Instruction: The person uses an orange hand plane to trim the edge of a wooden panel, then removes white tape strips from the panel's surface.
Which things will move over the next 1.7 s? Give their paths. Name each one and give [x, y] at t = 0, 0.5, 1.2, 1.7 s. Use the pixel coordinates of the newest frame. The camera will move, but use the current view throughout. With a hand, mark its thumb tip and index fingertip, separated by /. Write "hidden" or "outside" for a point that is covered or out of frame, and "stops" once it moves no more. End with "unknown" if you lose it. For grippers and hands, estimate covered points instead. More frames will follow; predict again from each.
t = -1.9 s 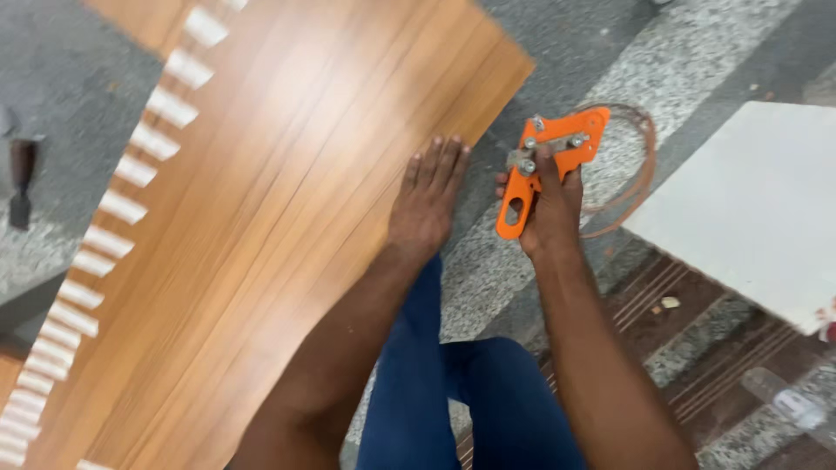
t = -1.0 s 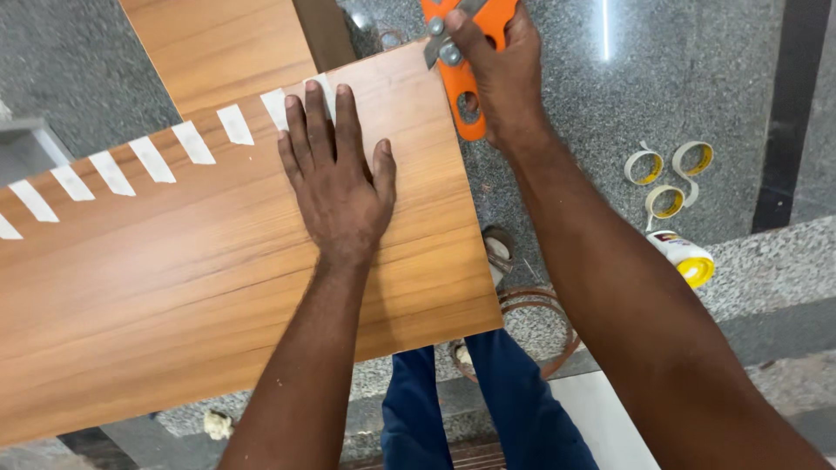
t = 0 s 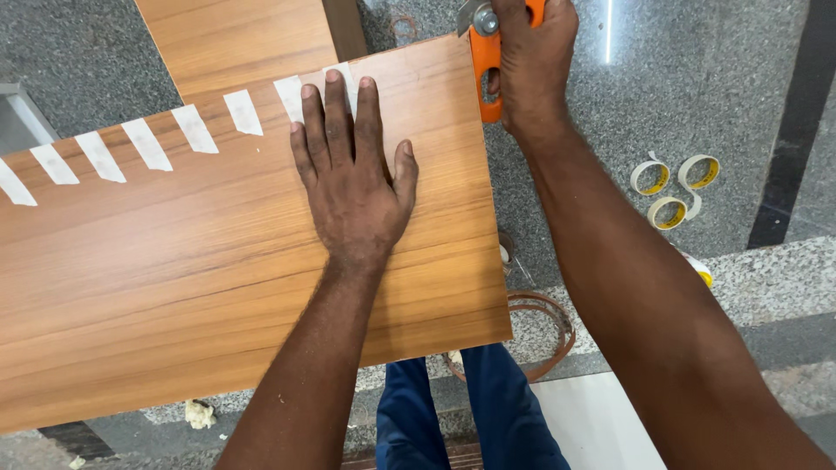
orange hand plane edge trimmer: [492, 23] [496, 38] [531, 141] [526, 115]
right hand: outside/[497, 6] [502, 6]/[500, 19] [519, 145]/[513, 145] [517, 118]/[507, 114]

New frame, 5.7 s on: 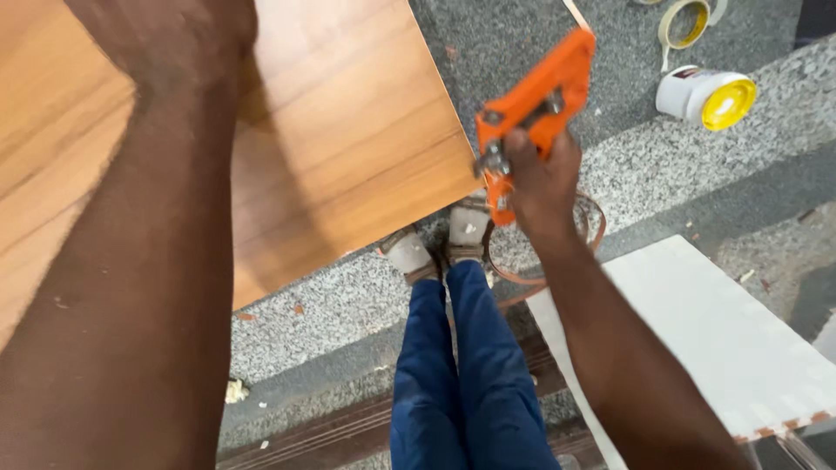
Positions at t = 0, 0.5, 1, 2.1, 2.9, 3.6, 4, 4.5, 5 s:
orange hand plane edge trimmer: [526, 120] [526, 129] [537, 167] [502, 208] [351, 292] [402, 258] [382, 271] [344, 287] [312, 305]
right hand: [511, 122]/[503, 108] [516, 138]/[509, 132] [535, 166]/[515, 168] [504, 212]/[494, 196] [359, 281]/[371, 263] [398, 258]/[400, 240] [374, 272]/[373, 255] [342, 283]/[347, 265] [306, 301]/[319, 281]

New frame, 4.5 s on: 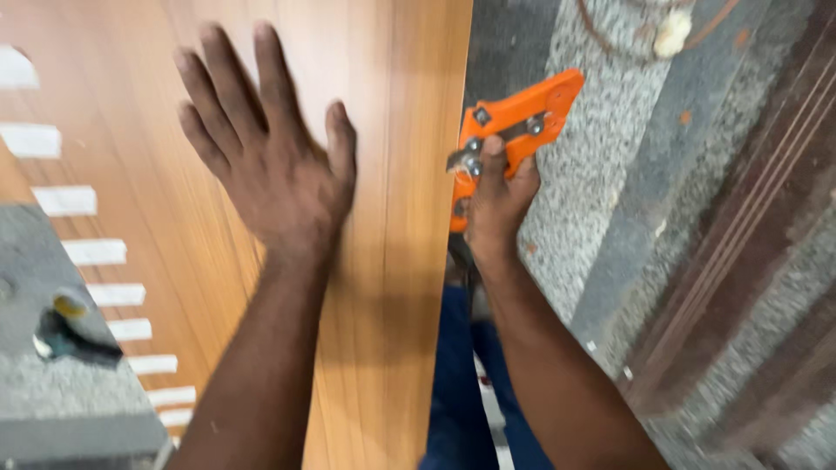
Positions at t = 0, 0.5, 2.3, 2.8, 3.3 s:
orange hand plane edge trimmer: [507, 134] [504, 183] [469, 373] [469, 368] [444, 379]
left hand: [335, 102]/[261, 39] [341, 114]/[268, 64] [373, 304]/[350, 305] unknown
right hand: [497, 129]/[491, 121] [492, 182]/[488, 164] [462, 379]/[458, 362] [464, 378]/[456, 366] [457, 378]/[454, 367]

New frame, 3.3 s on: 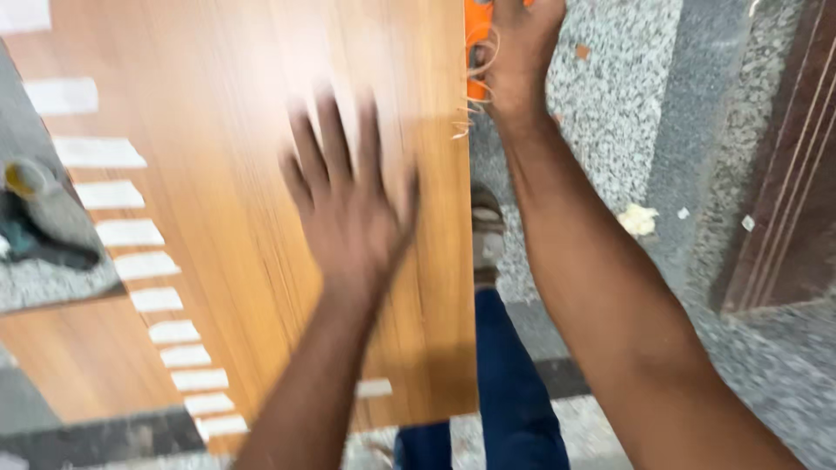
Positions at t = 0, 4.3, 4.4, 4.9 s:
orange hand plane edge trimmer: [481, 26] [510, 404] [513, 411] [496, 432]
right hand: outside/[495, 0] [513, 407]/[503, 395] [512, 412]/[501, 401] [501, 436]/[487, 418]

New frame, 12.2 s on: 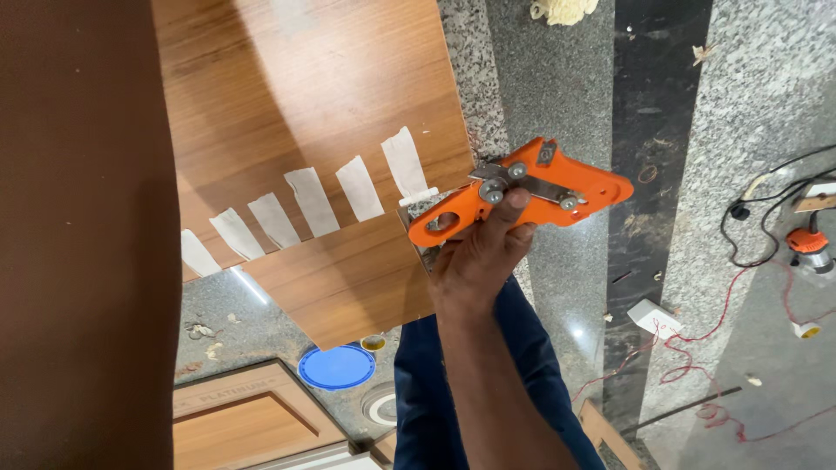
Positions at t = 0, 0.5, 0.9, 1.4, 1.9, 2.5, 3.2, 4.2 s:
orange hand plane edge trimmer: [522, 189] [513, 191] [604, 134] outside outside outside hidden outside
right hand: [522, 193]/[496, 174] [515, 196]/[487, 182] [604, 140]/[583, 127] outside outside unknown

